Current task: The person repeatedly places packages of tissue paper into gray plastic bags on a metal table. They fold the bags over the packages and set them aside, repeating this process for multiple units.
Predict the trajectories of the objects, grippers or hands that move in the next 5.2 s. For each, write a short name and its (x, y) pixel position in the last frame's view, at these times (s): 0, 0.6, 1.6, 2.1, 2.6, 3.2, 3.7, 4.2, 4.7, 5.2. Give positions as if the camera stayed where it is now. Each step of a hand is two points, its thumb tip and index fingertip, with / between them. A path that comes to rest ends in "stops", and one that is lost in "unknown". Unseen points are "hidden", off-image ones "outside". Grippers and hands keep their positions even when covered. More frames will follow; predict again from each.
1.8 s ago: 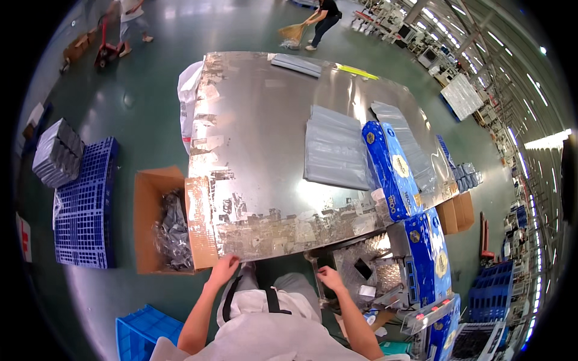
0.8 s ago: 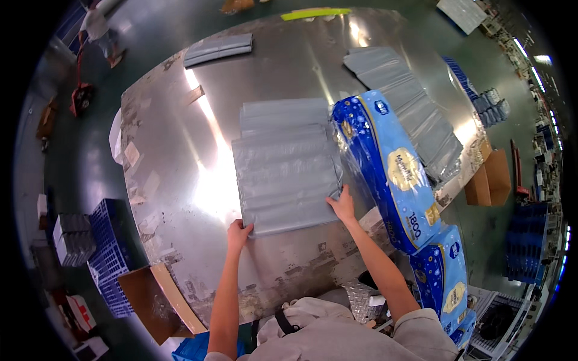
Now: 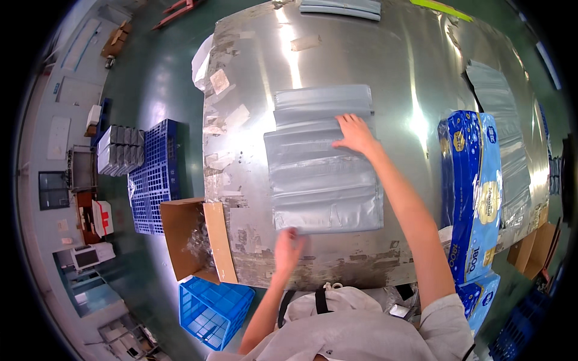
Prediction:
stack of gray plastic bags: (325, 164) (321, 163) (321, 206) (319, 235) (325, 234) (323, 226) (328, 225) (328, 210) (325, 195) (323, 185)
left hand: (305, 240)/(293, 229) (323, 232)/(330, 230) (280, 267)/(293, 265) (274, 279)/(290, 283) (282, 285)/(288, 285) (285, 287)/(289, 284) (294, 300)/(293, 293) (287, 289)/(281, 288) (289, 214)/(283, 212) (285, 156)/(277, 155)
right hand: (336, 145)/(339, 119) (345, 162)/(342, 148) (348, 297)/(339, 290) (348, 324)/(327, 318) (347, 320)/(339, 300) (340, 320)/(340, 307) (332, 314)/(328, 306) (378, 234)/(397, 221) (367, 199)/(372, 198) (362, 137)/(367, 134)

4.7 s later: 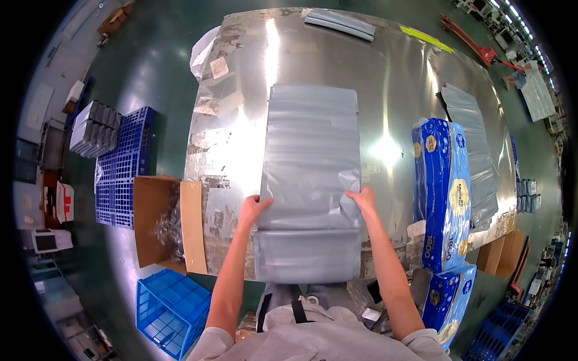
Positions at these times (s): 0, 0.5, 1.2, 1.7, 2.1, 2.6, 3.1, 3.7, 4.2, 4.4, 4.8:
stack of gray plastic bags: (311, 180) (308, 175) (314, 162) (312, 134) stops
gray plastic mailer bag: (308, 284) (308, 284) (311, 279) (310, 269) (297, 217) (292, 228) (334, 190) (323, 131) (315, 161) (310, 154) (310, 154)
left hand: (270, 201)/(262, 200) (272, 144)/(264, 144) (275, 135)/(265, 135) (247, 238)/(240, 229) (258, 254)/(248, 246) (271, 237)/(265, 227) (284, 255)/(284, 229) (286, 225)/(285, 222) (271, 218)/(261, 209) (257, 215)/(248, 203) (270, 234)/(265, 221)
right hand: (346, 193)/(350, 193) (345, 137)/(349, 136) (305, 281)/(300, 258) (314, 275)/(314, 261) (307, 180)/(304, 148) (316, 247)/(316, 234) (447, 260)/(452, 213) (356, 13)/outside (329, 232)/(331, 211) (404, 223)/(422, 211) (447, 225)/(460, 233)

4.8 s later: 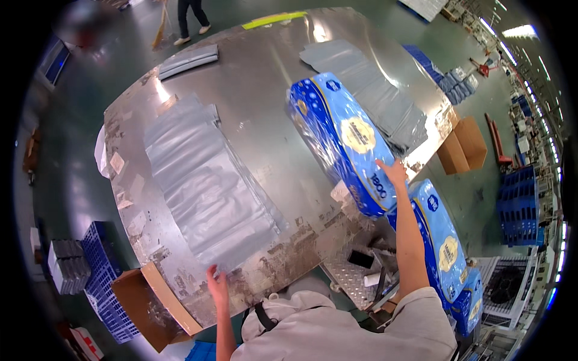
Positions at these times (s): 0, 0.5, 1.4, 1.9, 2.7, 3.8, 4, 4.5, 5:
gray plastic mailer bag: (215, 190) (215, 190) (215, 190) (215, 190) (215, 190) (203, 183) (203, 181) (203, 182) (194, 182)
blue tissue paper package: (348, 143) (319, 162) (324, 205) (294, 237) (285, 295) (280, 295) (275, 302) (271, 296) (269, 291)
left hand: (223, 272)/(214, 263) (279, 222)/(276, 216) (260, 259)/(258, 239) (242, 284)/(251, 271) (252, 298)/(277, 296) (209, 247)/(209, 236) (208, 242)/(208, 230) (208, 236)/(206, 229) (203, 234)/(202, 229)
right hand: (376, 164)/(397, 161) (333, 213)/(332, 208) (365, 230)/(348, 229) (334, 218)/(310, 223) (325, 310)/(332, 285) (321, 307)/(314, 307) (313, 313)/(307, 312) (307, 291)/(298, 289) (305, 288)/(300, 284)

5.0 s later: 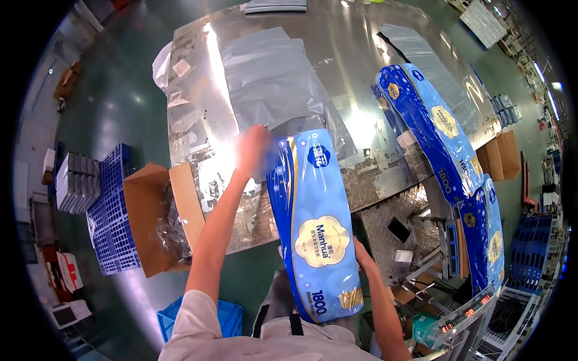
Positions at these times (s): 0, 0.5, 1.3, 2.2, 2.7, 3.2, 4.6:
gray plastic mailer bag: (275, 88) (277, 87) (276, 89) (279, 90) (275, 87) (277, 100) (305, 170)
blue tissue paper package: (316, 226) (318, 224) (318, 224) (318, 224) (318, 224) (318, 224) (328, 264)
left hand: (268, 141)/(267, 135) (268, 140)/(266, 136) (268, 137)/(265, 136) (274, 139)/(270, 139) (274, 140)/(271, 138) (264, 163)/(262, 155) (292, 266)/(288, 267)
right hand: (351, 235)/(343, 234) (278, 134)/(279, 119) (328, 118)/(329, 108) (334, 125)/(336, 120) (327, 125)/(329, 121) (331, 148)/(329, 141) (357, 251)/(356, 248)

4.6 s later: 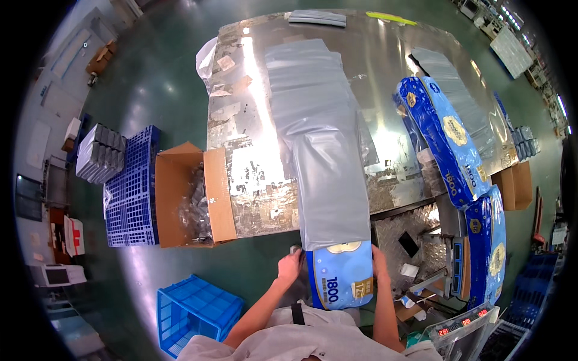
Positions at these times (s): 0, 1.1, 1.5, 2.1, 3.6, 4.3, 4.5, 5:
gray plastic mailer bag: (327, 167) (319, 35) (298, 59) (265, 29) (265, 128) (271, 127) (269, 129) (259, 127)
blue tissue paper package: (338, 253) hidden hidden outside hidden hidden hidden hidden
thin adhesive liner strip: hidden hidden hidden hidden hidden (271, 221) (283, 236) (334, 243)

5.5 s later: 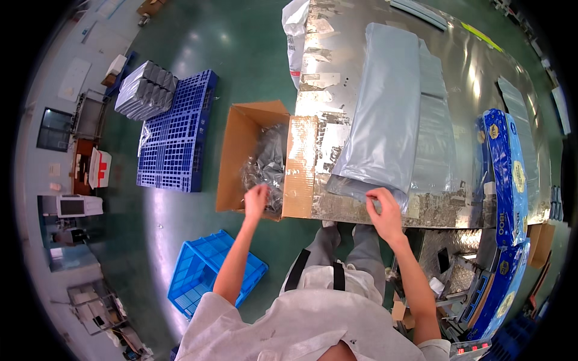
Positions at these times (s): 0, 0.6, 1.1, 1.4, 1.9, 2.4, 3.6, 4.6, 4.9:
gray plastic mailer bag: (381, 113) (389, 111) (390, 108) (391, 107) (393, 95) (392, 98) (394, 83) (332, 52) (355, 48)
blue tissue paper package: (508, 176) (508, 176) (508, 176) (508, 176) (508, 176) (508, 176) (508, 176) (498, 184) (475, 178)
thin adhesive liner strip: (260, 180) (262, 159) hidden hidden hidden hidden hidden hidden hidden
left hand: (268, 191)/(271, 192) (267, 175)/(265, 172) (344, 172)/(354, 170) (325, 180)/(331, 179) (323, 145)/(324, 146) (335, 142)/(333, 148) (353, 123)/(346, 128) (304, 87)/(296, 73) (400, 139)/(396, 130)
right hand: (370, 202)/(371, 197) (395, 178)/(392, 171) (400, 193)/(393, 185) (404, 203)/(397, 198) (419, 177)/(418, 176) (407, 169)/(403, 175) (403, 144)/(407, 130) (518, 202)/(522, 214) (491, 209)/(491, 218)

